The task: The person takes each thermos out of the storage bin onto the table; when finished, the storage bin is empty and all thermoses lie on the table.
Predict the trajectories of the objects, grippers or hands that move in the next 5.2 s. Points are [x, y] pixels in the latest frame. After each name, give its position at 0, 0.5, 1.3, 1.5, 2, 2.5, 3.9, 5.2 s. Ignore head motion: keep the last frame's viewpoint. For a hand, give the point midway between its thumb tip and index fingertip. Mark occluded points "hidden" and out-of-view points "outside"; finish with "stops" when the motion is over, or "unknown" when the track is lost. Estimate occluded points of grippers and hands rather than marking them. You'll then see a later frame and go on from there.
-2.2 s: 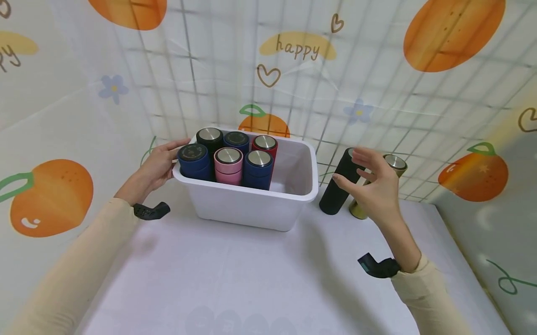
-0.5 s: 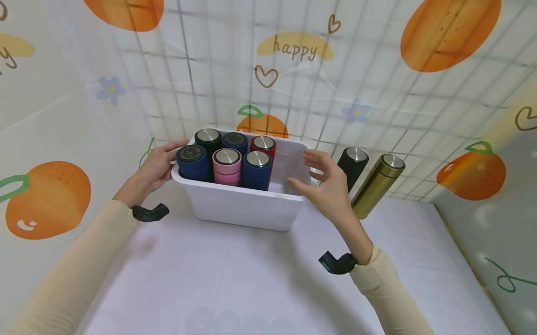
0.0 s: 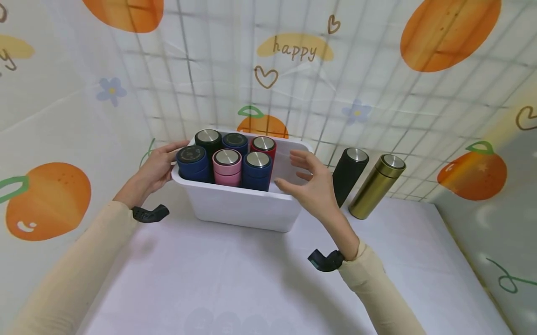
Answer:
blue thermos with silver lid: [256, 173] [256, 173] [256, 173] [256, 174] [255, 174] [255, 174] [264, 168] [277, 151]
right hand: [280, 166] [269, 164] [260, 164] [256, 164] [254, 167] [255, 169] [262, 152] [279, 126]

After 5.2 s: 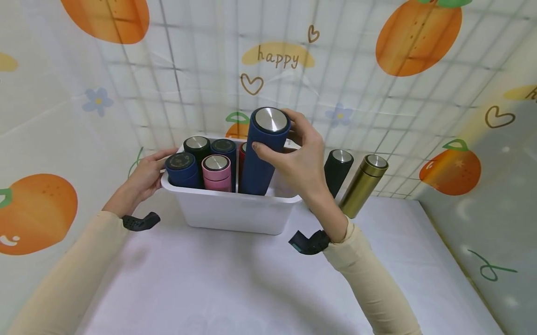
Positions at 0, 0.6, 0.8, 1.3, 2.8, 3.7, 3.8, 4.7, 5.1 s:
blue thermos with silver lid: [263, 154] [273, 144] [276, 144] [287, 156] [329, 188] [347, 203] [349, 204] [379, 210] [387, 213]
right hand: [264, 130] [275, 117] [279, 117] [291, 129] [338, 163] [360, 179] [362, 180] [395, 186] [402, 188]

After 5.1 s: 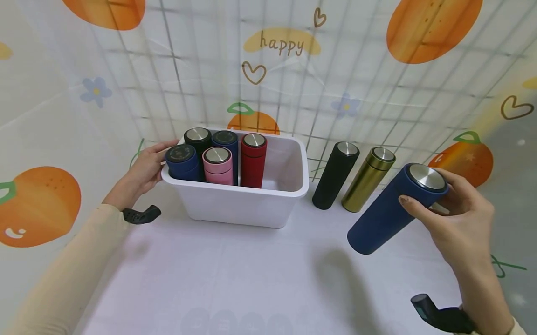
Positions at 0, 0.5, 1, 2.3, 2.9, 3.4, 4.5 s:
blue thermos with silver lid: [394, 209] [404, 207] [406, 203] [411, 196] [409, 189] [403, 185] [398, 182]
right hand: [411, 183] [420, 183] [426, 179] [427, 173] [426, 167] [422, 163] [413, 162]

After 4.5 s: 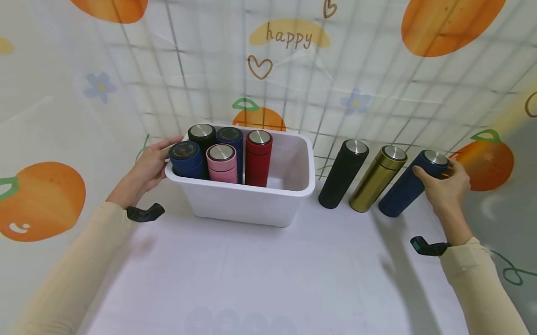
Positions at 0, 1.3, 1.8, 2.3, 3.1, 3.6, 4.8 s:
right hand: [426, 161] [444, 166] [442, 170] [426, 170] [384, 177] [366, 174] [332, 154]

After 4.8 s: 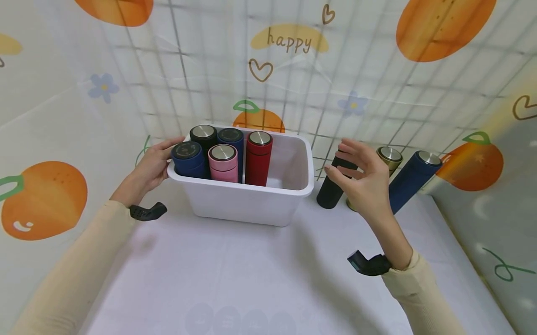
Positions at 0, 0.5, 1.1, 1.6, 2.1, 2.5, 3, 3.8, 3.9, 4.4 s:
right hand: [331, 154] [321, 147] [303, 145] [292, 145] [282, 143] [273, 141] [263, 142] [256, 144] stops

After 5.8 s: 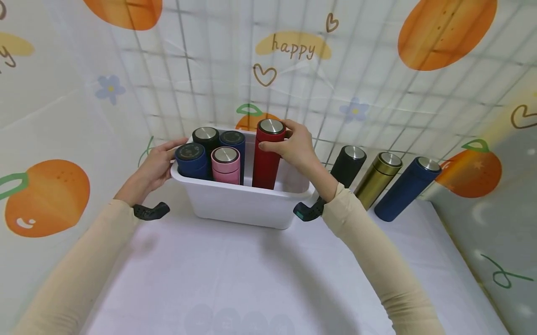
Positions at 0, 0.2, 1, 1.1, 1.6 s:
red thermos: [268, 155] [270, 154] [280, 147] [281, 146] [285, 141]
right hand: [264, 133] [266, 130] [278, 120] [279, 119] [286, 112]

